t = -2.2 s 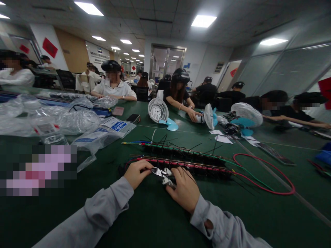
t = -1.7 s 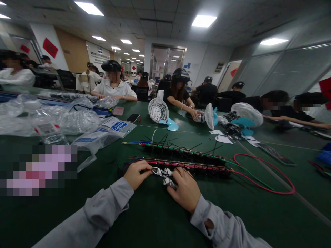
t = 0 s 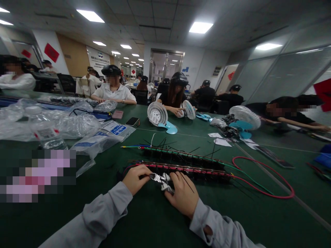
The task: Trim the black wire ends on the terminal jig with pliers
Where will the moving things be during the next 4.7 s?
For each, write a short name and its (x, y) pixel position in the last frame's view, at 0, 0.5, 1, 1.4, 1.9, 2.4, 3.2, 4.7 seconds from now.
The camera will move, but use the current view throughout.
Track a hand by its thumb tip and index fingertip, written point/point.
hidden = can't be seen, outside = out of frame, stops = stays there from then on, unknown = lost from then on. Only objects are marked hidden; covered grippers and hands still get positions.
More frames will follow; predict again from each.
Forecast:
right hand: (168, 188)/(169, 176) (168, 189)/(169, 176) (168, 188)/(169, 175) (168, 188)/(169, 176) (168, 189)/(169, 177) (169, 189)/(169, 177) (168, 189)/(170, 182) (168, 190)/(170, 184)

